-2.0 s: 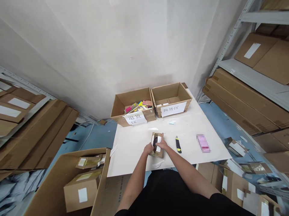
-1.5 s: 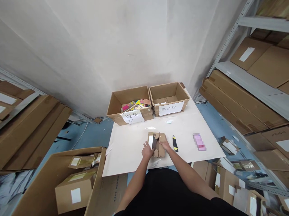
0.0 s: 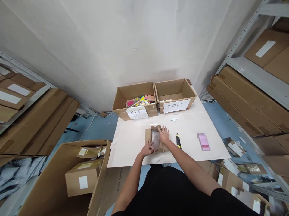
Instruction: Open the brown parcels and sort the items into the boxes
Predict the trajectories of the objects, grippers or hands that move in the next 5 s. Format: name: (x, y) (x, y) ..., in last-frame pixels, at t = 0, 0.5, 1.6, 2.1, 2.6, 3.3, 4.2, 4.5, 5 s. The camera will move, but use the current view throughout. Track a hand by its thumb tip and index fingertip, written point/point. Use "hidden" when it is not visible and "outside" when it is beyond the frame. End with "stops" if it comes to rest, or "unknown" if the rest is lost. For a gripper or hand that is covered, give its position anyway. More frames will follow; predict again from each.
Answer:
small brown cardboard box: (155, 139) (153, 131) (154, 125) (148, 129) (134, 133) stops
white translucent wrapping sheet: (155, 139) (153, 132) (153, 124) (153, 117) (159, 139) (154, 136) (162, 126) stops
flat peach-colored printed packet: hidden hidden hidden (160, 124) (162, 141) (164, 144) (162, 137) (163, 138) (154, 129)
left hand: (153, 151)/(155, 150) (157, 143)/(155, 143) (155, 137)/(154, 136) (149, 138)/(148, 138) (132, 143)/(134, 140) (154, 151)/(155, 142) (156, 138)/(155, 136) (159, 140)/(158, 139) (149, 131)/(150, 130)
right hand: (160, 137)/(158, 128) (156, 133)/(153, 129) (152, 129)/(153, 127) (160, 121)/(158, 116) (162, 141)/(162, 135) (166, 143)/(164, 135) (165, 149)/(164, 139) (165, 149)/(164, 139) (158, 133)/(160, 128)

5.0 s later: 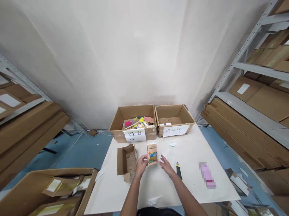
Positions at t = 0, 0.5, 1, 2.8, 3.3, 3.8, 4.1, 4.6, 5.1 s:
small brown cardboard box: (128, 161) (128, 161) (128, 161) (128, 161) (128, 161) (130, 164) (131, 167) (169, 158) outside
white translucent wrapping sheet: (164, 153) hidden hidden (160, 168) (152, 158) (124, 160) (130, 163) (168, 155) outside
flat peach-colored printed packet: (152, 154) (149, 147) (155, 145) (149, 120) stops
left hand: (149, 158)/(149, 156) (154, 155)/(151, 147) (154, 153)/(151, 146) (159, 175)/(160, 168) (145, 165)/(144, 156) unknown
right hand: (158, 161)/(160, 155) (156, 160)/(154, 152) (166, 155)/(163, 147) (163, 172)/(162, 171) (155, 162)/(157, 161) (128, 165)/(127, 165) (126, 171)/(127, 170) (168, 190)/(171, 177) outside

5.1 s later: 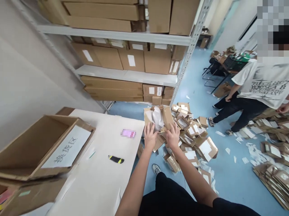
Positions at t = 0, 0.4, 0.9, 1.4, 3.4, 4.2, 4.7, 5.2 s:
small brown cardboard box: (158, 119) (185, 119) hidden hidden hidden hidden hidden hidden
white translucent wrapping sheet: (157, 118) (185, 117) hidden hidden hidden hidden hidden hidden
left hand: (156, 134)/(159, 131) (160, 128)/(163, 121) (112, 167)/(106, 157) outside outside unknown
right hand: (167, 133)/(165, 131) (172, 124)/(170, 119) (116, 152)/(107, 149) outside unknown

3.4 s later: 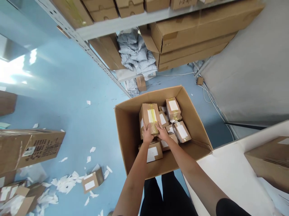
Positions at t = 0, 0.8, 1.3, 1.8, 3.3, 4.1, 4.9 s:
larger brown parcel with yellow tape: (150, 118) (150, 144) hidden outside outside outside outside
left hand: (154, 135)/(149, 124) (150, 147)/(151, 131) outside outside outside outside outside

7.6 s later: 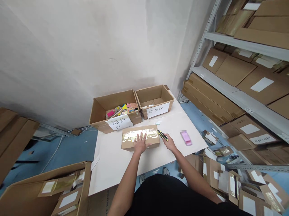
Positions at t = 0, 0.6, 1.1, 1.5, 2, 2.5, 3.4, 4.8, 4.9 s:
larger brown parcel with yellow tape: (140, 138) (140, 138) (140, 138) (140, 139) (136, 138) (133, 139) (129, 142) (131, 141) (136, 138)
black and yellow utility knife: (164, 135) (166, 135) (164, 138) (168, 137) (154, 121) (147, 129) (151, 129) (152, 135) (155, 128)

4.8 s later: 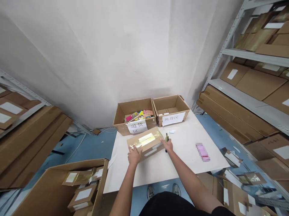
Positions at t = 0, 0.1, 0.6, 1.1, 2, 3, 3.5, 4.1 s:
larger brown parcel with yellow tape: (146, 143) (151, 141) (160, 142) (143, 146) (139, 146) (145, 149) (145, 149) (145, 147)
black and yellow utility knife: (167, 140) (170, 134) (171, 146) (157, 145) (147, 156) (141, 132) (141, 134) (151, 152)
left hand: (141, 148)/(135, 145) (148, 152)/(143, 149) (154, 151)/(150, 144) (130, 157)/(129, 154) (134, 152)/(130, 149) (146, 148)/(141, 137) (145, 148)/(140, 137) (144, 148)/(139, 137)
right hand: (162, 138)/(166, 139) (165, 133)/(169, 135) (169, 139)/(169, 142) (153, 140)/(154, 143) (143, 151)/(145, 151) (140, 134)/(142, 133) (140, 139)/(142, 136) (152, 157)/(152, 154)

